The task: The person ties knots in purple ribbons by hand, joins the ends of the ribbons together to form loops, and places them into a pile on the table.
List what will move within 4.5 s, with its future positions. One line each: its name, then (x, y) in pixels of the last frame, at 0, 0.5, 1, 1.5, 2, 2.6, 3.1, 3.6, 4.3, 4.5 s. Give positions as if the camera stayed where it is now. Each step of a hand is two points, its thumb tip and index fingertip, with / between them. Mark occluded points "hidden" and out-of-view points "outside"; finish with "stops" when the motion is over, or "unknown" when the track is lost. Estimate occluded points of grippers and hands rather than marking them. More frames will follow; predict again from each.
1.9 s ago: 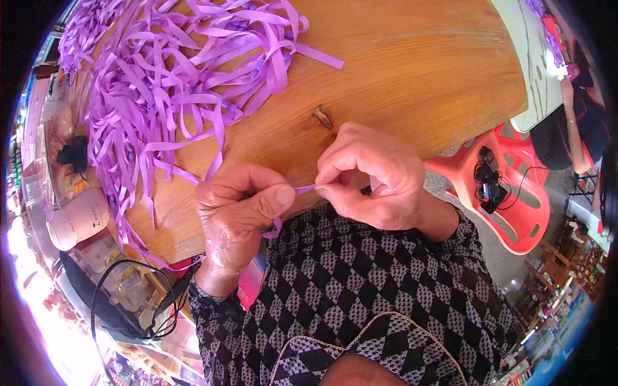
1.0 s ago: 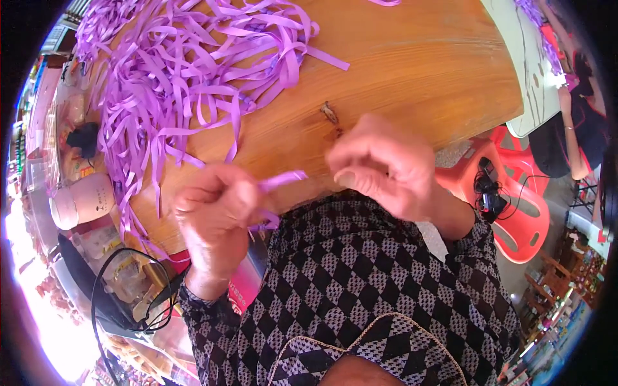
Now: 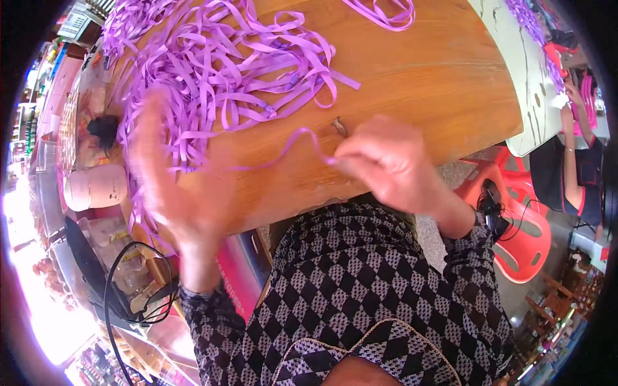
purple ribbon with clasp: (290, 143) (339, 174) (313, 177) (328, 189) (312, 183) (324, 168) (335, 158) (296, 180) (327, 175) (329, 175)
left hand: (228, 129)/(170, 95) (307, 182)/(316, 186) (331, 201)/(327, 156) (332, 199)/(330, 178) (313, 178)/(310, 170) (319, 169)/(325, 172) (324, 167)/(328, 156) (231, 156)/(222, 141) (323, 187)/(321, 175) (323, 183)/(323, 172)
right hand: (345, 158)/(345, 158) (386, 167)/(387, 159) (350, 193)/(344, 181) (340, 174)/(340, 169) (328, 187)/(327, 149) (335, 188)/(341, 168) (339, 186)/(346, 176) (350, 184)/(357, 177) (343, 176)/(347, 166) (341, 179)/(349, 163)

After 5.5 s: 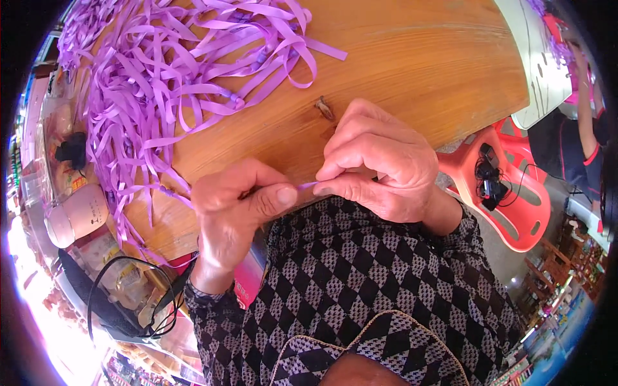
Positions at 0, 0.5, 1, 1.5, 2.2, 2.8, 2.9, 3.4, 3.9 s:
purple ribbon with clasp: (305, 185) (316, 182) (306, 165) (308, 166) (312, 170) (315, 167) (320, 171) (316, 186) (203, 226)
left hand: (293, 193)/(284, 188) (305, 180)/(313, 174) (289, 166)/(291, 158) (302, 176)/(303, 168) (305, 182)/(304, 172) (305, 173)/(306, 168) (310, 177)/(310, 172) (309, 193)/(308, 181) (306, 190)/(304, 184)
right hand: (321, 194)/(331, 170) (316, 198)/(313, 168) (319, 180)/(317, 147) (320, 171)/(326, 154) (322, 177)/(332, 159) (322, 182)/(322, 143) (316, 189)/(313, 149) (327, 204)/(329, 176) (319, 194)/(325, 178)

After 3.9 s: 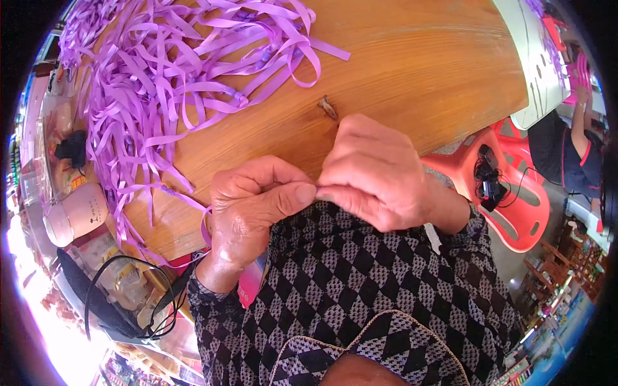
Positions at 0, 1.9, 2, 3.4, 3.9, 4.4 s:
purple ribbon with clasp: (206, 224) (287, 141) (296, 148) (295, 70) (298, 78) (284, 109)
left hand: (310, 189)/(308, 183) (243, 181)/(226, 135) (261, 183)/(241, 126) (84, 184)/(92, 198) (85, 191)/(90, 189) (250, 153)/(241, 117)
right hand: (323, 192)/(330, 176) (458, 67)/(470, 36) (415, 93)/(423, 47) (514, 77)/(512, 66) (527, 77)/(519, 64) (342, 131)/(325, 91)

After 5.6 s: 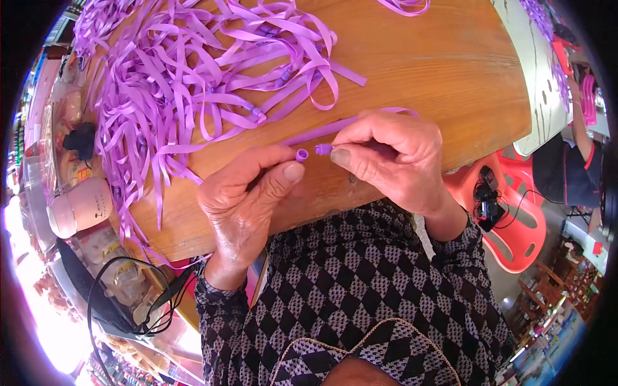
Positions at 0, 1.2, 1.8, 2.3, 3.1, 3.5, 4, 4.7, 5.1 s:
purple ribbon with clasp: (319, 131) (318, 115) (318, 115) (317, 115) (316, 116) (312, 130) (309, 132) stops
left hand: (296, 166)/(291, 157) (310, 183)/(305, 162) (310, 183)/(306, 165) (311, 184)/(307, 167) (311, 179)/(307, 167) (317, 181)/(310, 170) (311, 179)/(304, 166) (314, 181)/(309, 171) (302, 180)/(302, 167)
right hand: (334, 157)/(337, 150) (337, 177)/(339, 169) (336, 176)/(339, 170) (333, 177)/(337, 169) (333, 170)/(334, 164) (327, 175)/(332, 165) (325, 175)/(325, 156) (324, 182)/(327, 169) (323, 181)/(325, 160)

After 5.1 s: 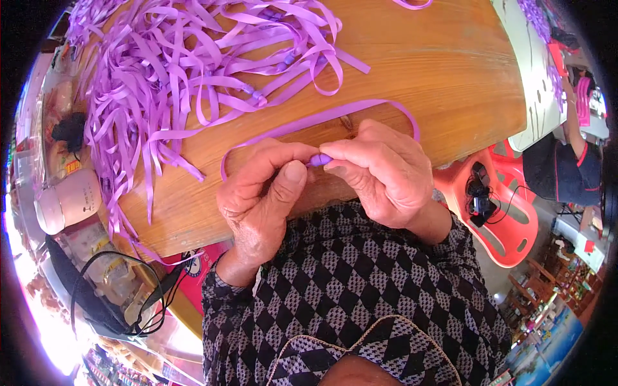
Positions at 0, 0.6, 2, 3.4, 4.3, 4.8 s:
purple ribbon with clasp: (311, 120) (312, 122) (306, 117) (301, 114) (297, 113) (304, 117)
left hand: (305, 166)/(305, 153) (308, 165)/(305, 160) (314, 174)/(310, 160) (306, 166)/(302, 168) (311, 168)/(306, 168) (297, 168)/(298, 165)
right hand: (328, 168)/(331, 145) (332, 172)/(337, 157) (331, 174)/(338, 152) (322, 171)/(325, 163) (326, 174)/(331, 167) (319, 175)/(322, 161)

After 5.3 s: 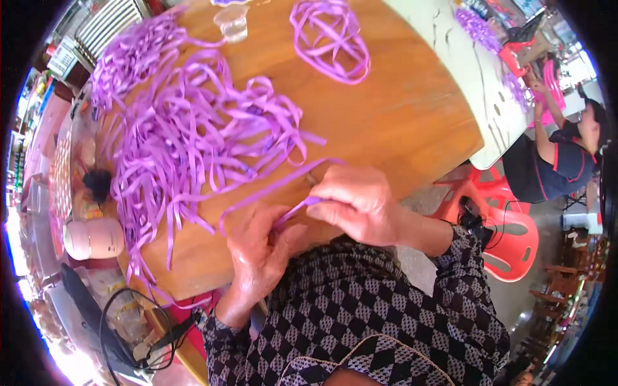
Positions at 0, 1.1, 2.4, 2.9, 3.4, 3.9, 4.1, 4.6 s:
purple ribbon with clasp: (280, 183) (349, 63) (336, 103) stops
purple ribbon with clasp: hidden hidden (233, 169) (265, 205) (268, 195) (270, 207) (274, 199) (270, 203)
left hand: (295, 226)/(285, 211) (267, 198)/(257, 179) (134, 194)/(131, 190) (289, 204)/(272, 168) (271, 212)/(280, 194) (267, 225)/(271, 204) (285, 221)/(280, 195) (250, 218)/(253, 209)
right hand: (311, 208)/(315, 198) (343, 8)/(349, 13) (310, 164)/(307, 157) (296, 204)/(291, 201) (312, 214)/(313, 205) (313, 224)/(308, 221) (311, 231)/(305, 230) (328, 207)/(322, 206)

